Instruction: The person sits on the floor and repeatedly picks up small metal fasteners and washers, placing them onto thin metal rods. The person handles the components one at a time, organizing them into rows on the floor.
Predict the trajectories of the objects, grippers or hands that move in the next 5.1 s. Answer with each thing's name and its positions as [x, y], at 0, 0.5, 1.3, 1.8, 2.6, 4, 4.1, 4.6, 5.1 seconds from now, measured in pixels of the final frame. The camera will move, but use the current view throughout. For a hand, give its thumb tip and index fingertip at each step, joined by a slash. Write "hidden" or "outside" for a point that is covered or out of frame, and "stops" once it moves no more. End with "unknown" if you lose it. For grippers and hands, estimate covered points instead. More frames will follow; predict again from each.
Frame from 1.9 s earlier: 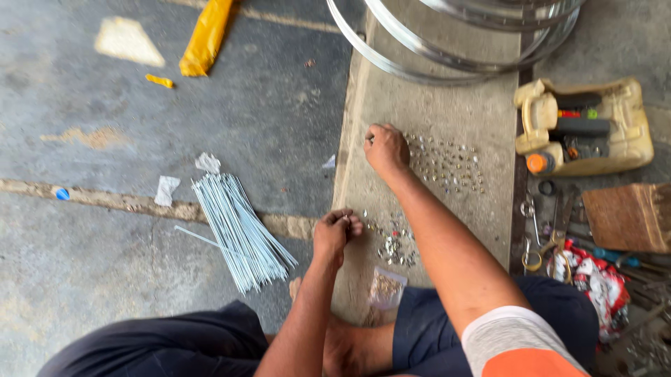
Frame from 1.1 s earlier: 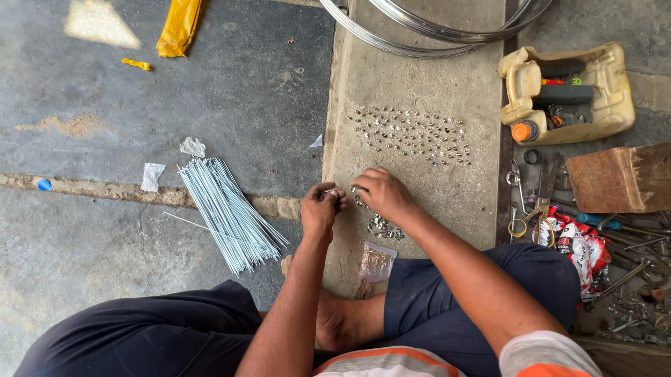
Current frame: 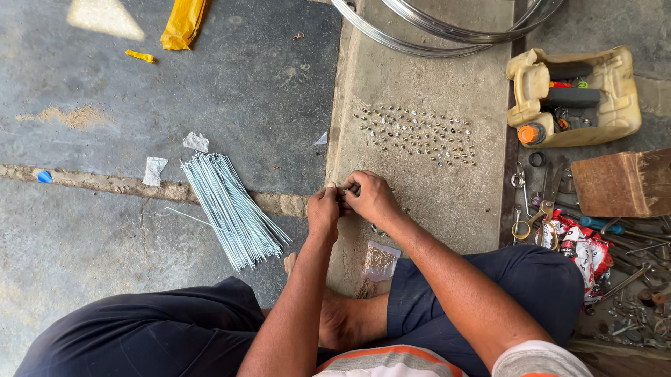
handful of small metal fasteners: [338, 192] [339, 196] [347, 192] [345, 195] [339, 196] [350, 198] [350, 198] [347, 200] [344, 197]
left hand: [333, 185]/[343, 192] [337, 193]/[338, 188] [347, 188]/[347, 191] [349, 191]/[348, 188] [337, 192]/[345, 186] [352, 196]/[352, 192] [353, 195]/[352, 192] [346, 197]/[351, 190] [340, 191]/[348, 187]
right hand: [347, 191]/[349, 187] [360, 128]/[362, 124] [370, 198]/[374, 193] [357, 191]/[357, 187] [361, 136]/[363, 133] [362, 196]/[361, 191] [362, 197]/[360, 192] [371, 170]/[370, 166] [378, 147]/[378, 140]

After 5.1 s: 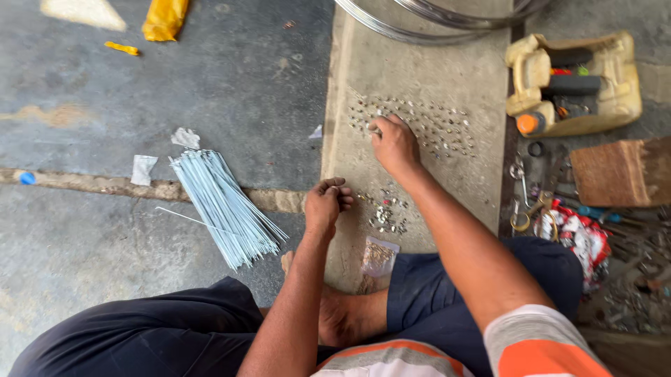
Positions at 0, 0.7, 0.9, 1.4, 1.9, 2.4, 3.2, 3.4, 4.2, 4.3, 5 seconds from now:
handful of small metal fasteners: [339, 192] [344, 194] [341, 193] [347, 195] [338, 197] [322, 200] [318, 186] [344, 188] [349, 193] stops
left hand: [334, 186]/[343, 181] [351, 192]/[352, 189] [353, 193]/[349, 188] [355, 195]/[353, 190] [332, 192]/[339, 187] [319, 196]/[321, 190] [311, 177]/[319, 176] [344, 179]/[348, 180] [353, 191]/[352, 194] [351, 191]/[351, 194] [348, 189]/[355, 194]
right hand: [373, 140]/[373, 133] [386, 184]/[389, 178] [378, 190]/[378, 184] [362, 192]/[360, 190] [364, 167]/[364, 163] [306, 146]/[305, 142] [320, 162]/[321, 158] [352, 178]/[349, 176] [365, 192]/[365, 189] [360, 189]/[359, 186] [360, 191]/[357, 187]

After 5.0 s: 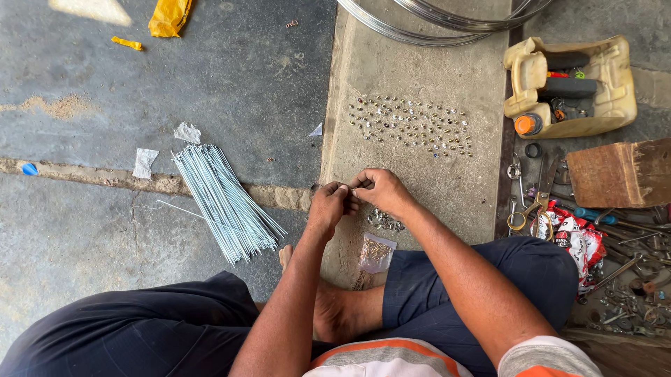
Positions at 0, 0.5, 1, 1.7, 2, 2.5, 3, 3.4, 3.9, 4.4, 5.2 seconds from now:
handful of small metal fasteners: [346, 191] [328, 186] [340, 185] [347, 189] [347, 191] [334, 190] [331, 186] [335, 187] [346, 187] [343, 194] [338, 185]
left hand: [343, 188]/[351, 192] [331, 180]/[331, 181] [342, 183]/[343, 181] [350, 187]/[348, 184] [349, 188]/[348, 185] [337, 186]/[342, 182] [327, 185]/[331, 179] [336, 183]/[338, 181] [347, 181]/[349, 185] [339, 188]/[350, 185] [342, 182]/[340, 183]
right hand: [355, 190]/[353, 186] [357, 133]/[359, 127] [364, 191]/[366, 185] [358, 187]/[357, 184] [357, 192]/[357, 188] [367, 153]/[369, 151] [361, 187]/[358, 180] [360, 192]/[361, 187] [356, 184]/[354, 181] [370, 174]/[371, 170] [366, 197]/[367, 190]

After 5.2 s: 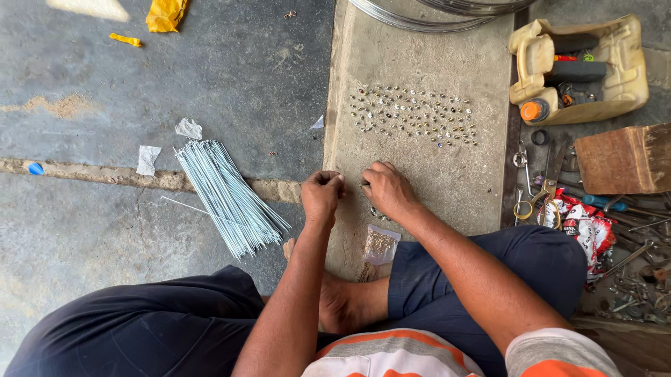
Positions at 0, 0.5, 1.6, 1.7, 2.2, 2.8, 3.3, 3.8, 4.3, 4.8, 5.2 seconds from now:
handful of small metal fasteners: [338, 179] [352, 183] [340, 181] [337, 184] [348, 186] [352, 188] [344, 192] [337, 183] [342, 186] [336, 181] [332, 180]
left hand: [341, 176]/[340, 177] [355, 180]/[356, 179] [338, 178]/[344, 182] [336, 179]/[344, 181] [352, 182]/[350, 186] [355, 183]/[359, 189] [347, 189]/[350, 181] [339, 178]/[341, 177] [343, 182]/[345, 178] [337, 179]/[339, 180] [331, 178]/[332, 177]
right hand: [366, 191]/[368, 184] [362, 179]/[362, 175] [397, 145]/[400, 140] [392, 159]/[393, 156] [381, 186]/[382, 182] [362, 188]/[363, 186] [379, 148]/[382, 146] [377, 189]/[380, 183] [377, 188]/[380, 185] [381, 178]/[381, 171] [372, 171]/[377, 169]

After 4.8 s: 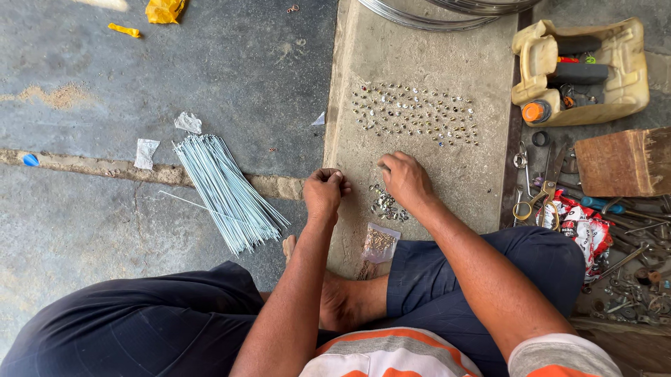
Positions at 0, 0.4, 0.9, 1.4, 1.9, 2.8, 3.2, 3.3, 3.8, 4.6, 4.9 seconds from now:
right hand: [382, 173]/[382, 166] [373, 167]/[378, 165] [374, 166]/[376, 161] [373, 168]/[377, 163] [376, 164]/[377, 160] [382, 166]/[381, 158] [430, 164]/[420, 156] [471, 169]/[467, 165] [512, 187]/[521, 182] [537, 171]/[541, 172] [468, 170]/[470, 165]

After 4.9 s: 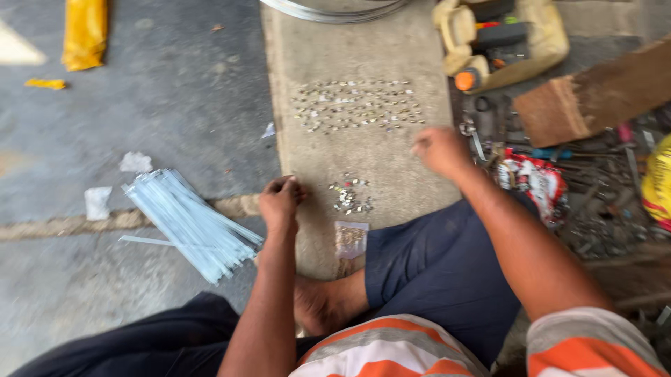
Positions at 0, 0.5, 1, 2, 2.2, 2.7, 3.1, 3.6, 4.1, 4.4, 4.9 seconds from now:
small clear plastic bag of fasteners: [351, 239] [351, 239] [351, 239] [351, 239] [351, 239] [351, 239] [351, 239] [351, 239] [343, 228] [338, 225] [346, 193]
handful of small metal fasteners: [290, 182] [288, 180] [291, 178] [309, 183] [312, 186] [309, 183] [308, 187] hidden hidden hidden hidden
left hand: [293, 177]/[294, 177] [289, 175]/[287, 177] [292, 174]/[293, 179] [312, 178]/[312, 184] [315, 181]/[315, 185] [310, 179]/[314, 185] [305, 183]/[315, 188] [299, 180]/[304, 179] [308, 179]/[313, 180] [327, 179]/[338, 184] [348, 203]/[339, 187]
right hand: [416, 151]/[417, 146] [318, 184]/[319, 177] [443, 143]/[443, 137] [362, 184]/[361, 178] [359, 183]/[358, 178] [318, 182]/[316, 178] [321, 187]/[320, 182] [308, 144]/[309, 132] [343, 258]/[344, 240] [346, 234]/[349, 224] [355, 170]/[352, 184]

